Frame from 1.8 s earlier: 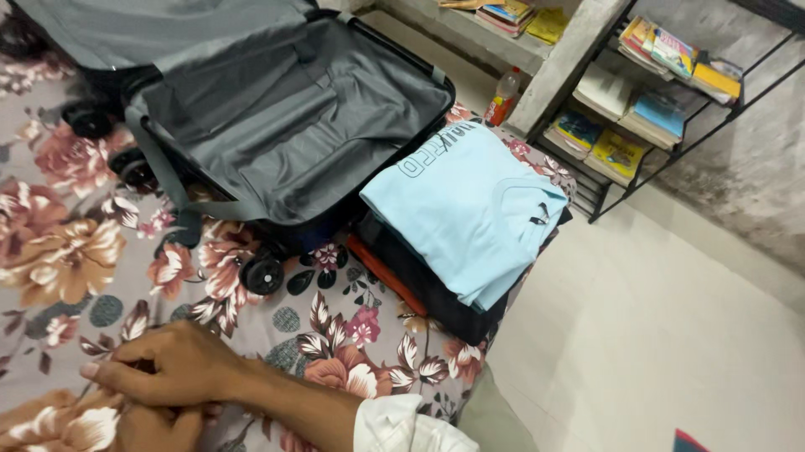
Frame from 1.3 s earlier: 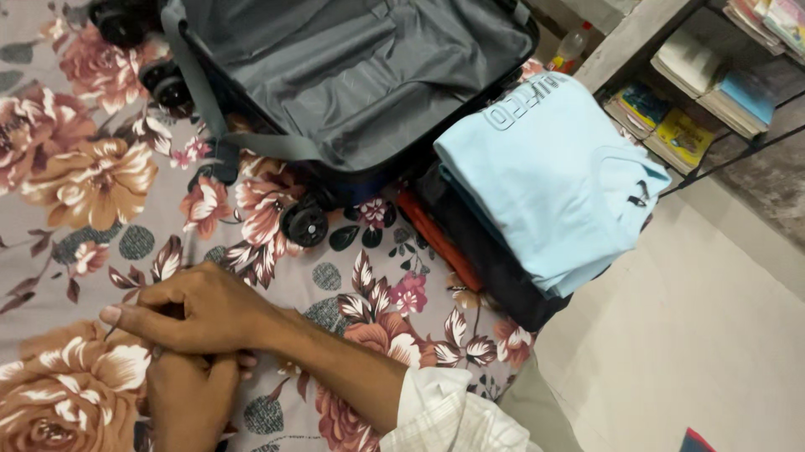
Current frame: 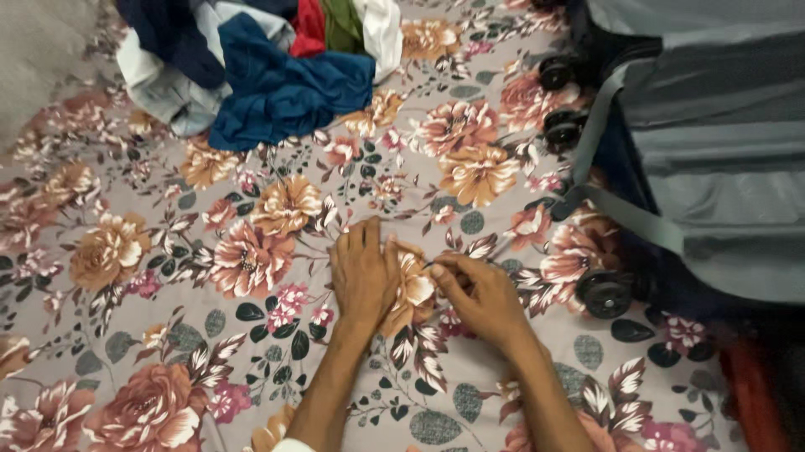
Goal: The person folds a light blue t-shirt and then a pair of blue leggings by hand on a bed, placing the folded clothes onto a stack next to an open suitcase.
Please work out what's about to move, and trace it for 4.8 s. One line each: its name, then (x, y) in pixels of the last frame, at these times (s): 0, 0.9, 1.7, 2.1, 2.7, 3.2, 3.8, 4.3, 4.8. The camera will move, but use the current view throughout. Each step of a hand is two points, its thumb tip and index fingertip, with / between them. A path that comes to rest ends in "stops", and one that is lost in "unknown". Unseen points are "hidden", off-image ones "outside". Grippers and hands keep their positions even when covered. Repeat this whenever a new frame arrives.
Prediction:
dark teal-blue leggings: (287, 90) (287, 90) (294, 86) (295, 85) (464, 293) (410, 353) (422, 351) (470, 386) (460, 395)
left hand: (392, 237)/(374, 217) (352, 137)/(326, 127) (323, 120)/(321, 122) (342, 115)/(329, 114) (456, 410)/(453, 398) (436, 448)/(433, 432) (372, 357)/(369, 326) (383, 378)/(371, 349) (407, 396)/(382, 345)
right hand: (438, 271)/(442, 260) (440, 270)/(443, 259) (441, 268)/(445, 256) (439, 272)/(444, 260) (520, 320)/(520, 308) (463, 431)/(474, 385) outside outside outside/(551, 447)

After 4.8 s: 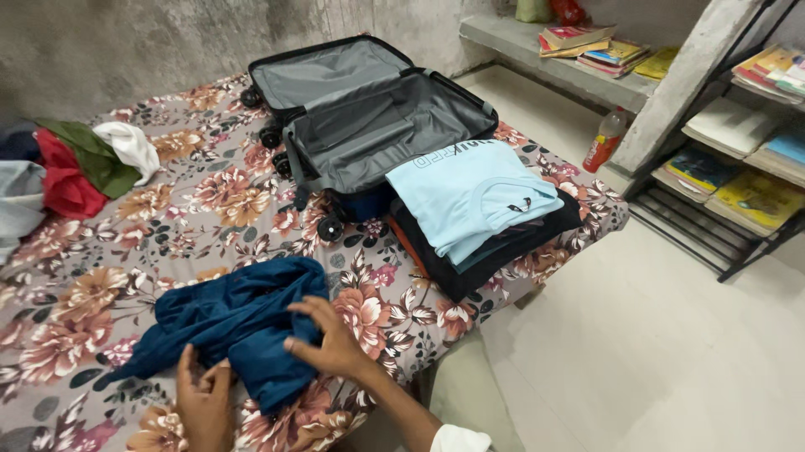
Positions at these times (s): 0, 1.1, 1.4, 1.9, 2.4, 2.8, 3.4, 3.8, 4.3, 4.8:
dark teal-blue leggings: (239, 320) (208, 336) (154, 378) (177, 397) (191, 370) (201, 383) (205, 429) (199, 432) (173, 417) outside
left hand: (223, 363)/(191, 345) outside outside outside (237, 412)/(209, 372) outside/(173, 421) outside (163, 381)/(122, 367) (60, 421)/(37, 419) outside
right hand: (288, 347)/(293, 309) (319, 357)/(330, 340) (330, 350)/(341, 315) (331, 342)/(333, 304) (318, 343)/(308, 297) (325, 397)/(302, 357) (297, 377)/(305, 349) (274, 391)/(265, 364) (298, 332)/(286, 319) (362, 334)/(356, 314)

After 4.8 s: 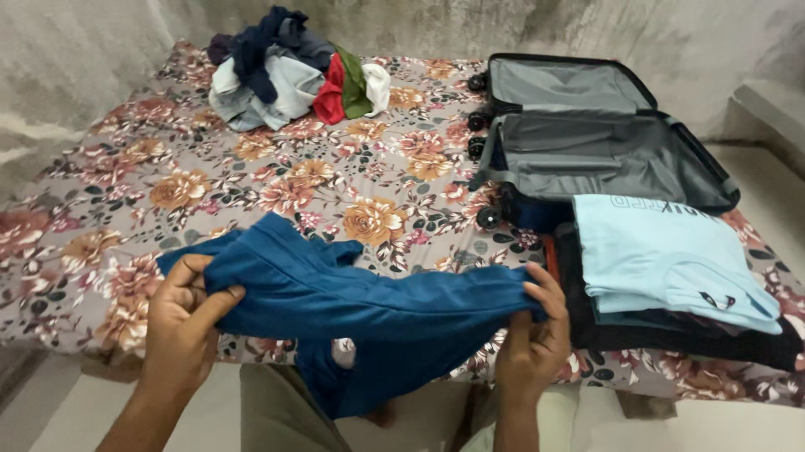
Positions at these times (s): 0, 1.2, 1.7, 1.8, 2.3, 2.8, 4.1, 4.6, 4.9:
dark teal-blue leggings: (365, 311) (449, 219) (283, 153) (287, 147) (262, 237) (249, 226) (269, 253) (263, 257) (272, 254)
left hand: (235, 290)/(225, 266) (360, 194)/(321, 94) outside unknown
right hand: (520, 306)/(529, 286) (261, 372)/(266, 340) (280, 364)/(284, 343) (311, 366)/(313, 345) (528, 340)/(532, 316) (507, 281)/(500, 259) (503, 322)/(504, 304) (521, 291)/(520, 282) (526, 323)/(530, 293)

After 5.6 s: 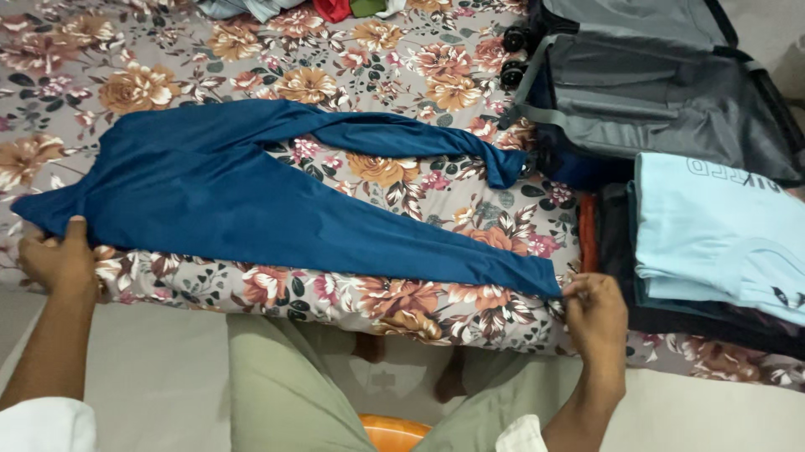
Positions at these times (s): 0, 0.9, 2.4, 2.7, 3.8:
dark teal-blue leggings: (262, 195) (257, 196) (276, 203) (282, 191) (282, 187)
left hand: (81, 222)/(60, 222) (81, 230)/(57, 229) (256, 156)/(263, 156) (245, 122)/(248, 120) (209, 134)/(200, 111)
right hand: (571, 295)/(569, 287) (587, 241)/(588, 234) (563, 271)/(572, 273) (567, 264)/(572, 266) (558, 249)/(565, 254)

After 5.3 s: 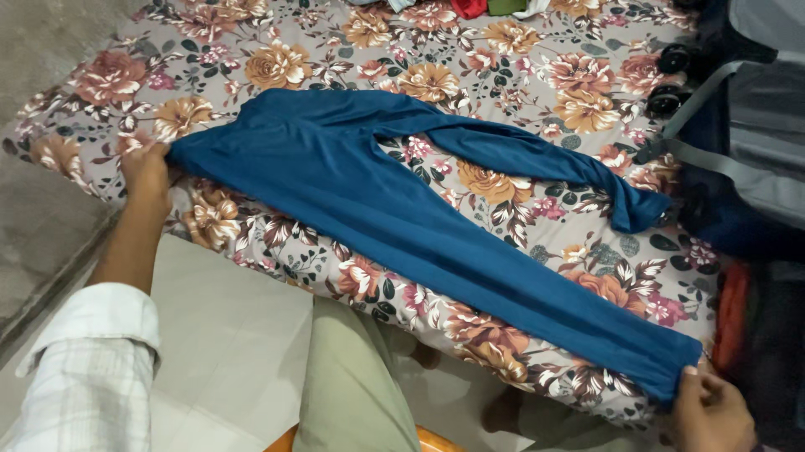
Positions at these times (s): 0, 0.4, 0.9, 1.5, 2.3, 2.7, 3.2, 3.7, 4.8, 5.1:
dark teal-blue leggings: (367, 186) (362, 187) (373, 195) (390, 196) (391, 201) (395, 178) (394, 176) (398, 174) (400, 189) (404, 188)
left hand: (166, 144)/(161, 143) (174, 157)/(168, 156) (356, 158)/(373, 142) (379, 123)/(380, 118) (389, 158)/(384, 132) (423, 241)/(421, 197) (423, 244)/(421, 200) (430, 239)/(428, 197) (566, 353)/(585, 300) (602, 383)/(620, 324)
right hand: (693, 375)/(707, 386) (693, 367)/(703, 368) (679, 353)/(683, 337) (690, 353)/(690, 344) (692, 356)/(696, 340) (694, 382)/(703, 363) (662, 399)/(664, 406) (686, 385)/(689, 384) (675, 389)/(674, 384) (685, 399)/(685, 396)

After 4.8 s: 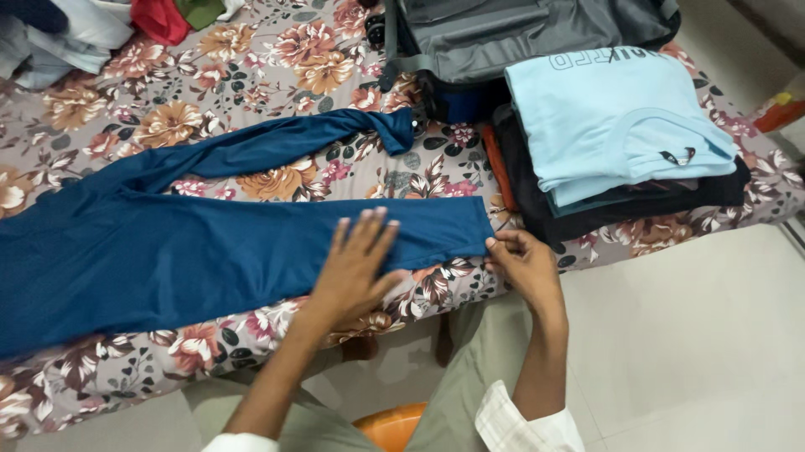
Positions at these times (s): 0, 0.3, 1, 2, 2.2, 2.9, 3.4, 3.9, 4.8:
dark teal-blue leggings: (182, 232) (181, 229) (162, 230) (171, 232) (171, 232) (171, 232) (171, 232) (171, 232) (144, 236)
left hand: (401, 273)/(390, 222) (435, 277)/(420, 222) (426, 285)/(423, 256) (419, 297)/(421, 260) (414, 303)/(418, 270) (199, 233)/(169, 198) (195, 231)/(155, 196) (96, 245)/(54, 217) (88, 251)/(45, 222)
right hand: (491, 241)/(494, 237) (500, 243)/(502, 240) (468, 200)/(468, 187) (384, 244)/(384, 211) (422, 232)/(441, 199) (428, 234)/(450, 198) (448, 232)/(464, 198) (416, 190)/(416, 173) (326, 134)/(323, 113)

